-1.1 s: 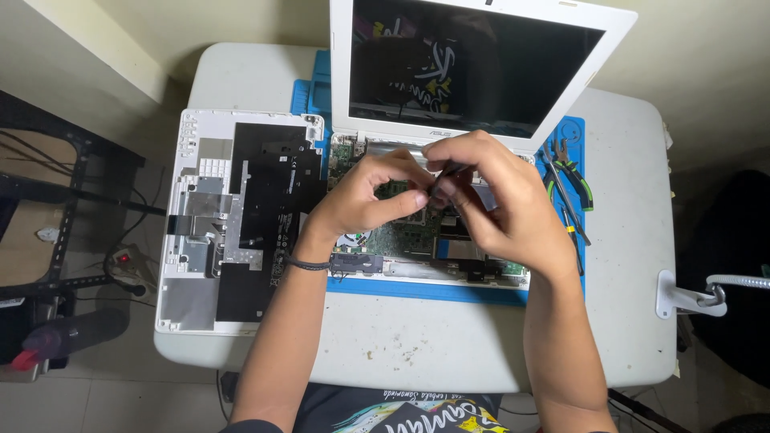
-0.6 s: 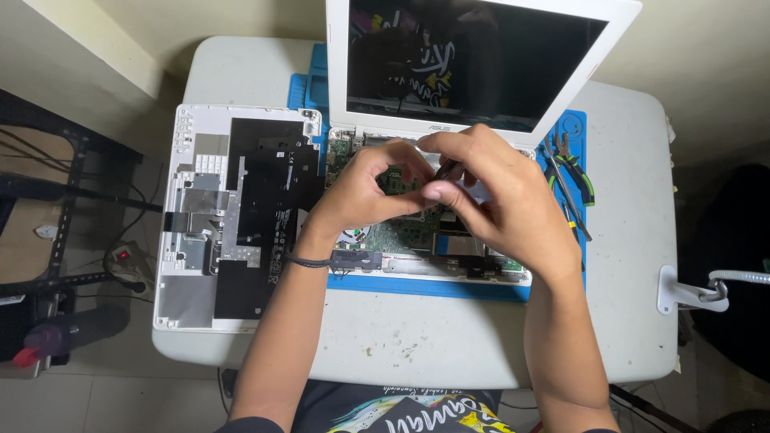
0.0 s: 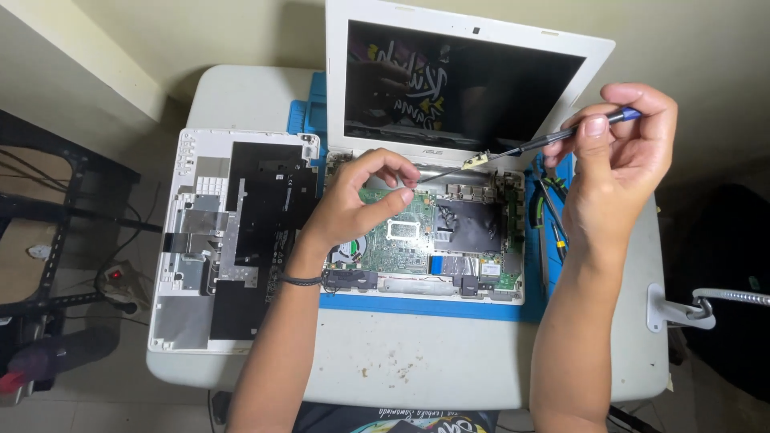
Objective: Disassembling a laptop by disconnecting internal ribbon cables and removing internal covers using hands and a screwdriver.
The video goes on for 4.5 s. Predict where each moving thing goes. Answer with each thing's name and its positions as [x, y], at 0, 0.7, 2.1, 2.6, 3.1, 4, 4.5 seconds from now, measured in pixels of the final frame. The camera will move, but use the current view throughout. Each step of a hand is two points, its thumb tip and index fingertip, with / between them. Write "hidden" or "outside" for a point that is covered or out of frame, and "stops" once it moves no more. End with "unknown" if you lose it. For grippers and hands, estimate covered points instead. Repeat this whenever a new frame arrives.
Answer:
black screwdriver with blue cap: [529, 146] [508, 148] [488, 149] [408, 161] [412, 136] [340, 119] [339, 118]
left hand: [409, 192]/[417, 180] [412, 172]/[414, 172] [360, 161]/[376, 148] [335, 135]/[360, 133] [389, 159]/[411, 159] [333, 139]/[361, 141] [328, 142]/[352, 152]
right hand: [592, 113]/[612, 102] [554, 120]/[570, 110] [523, 132]/[560, 101] [430, 151]/[433, 130] [444, 143]/[469, 97] [347, 179]/[354, 182] [352, 177]/[357, 176]

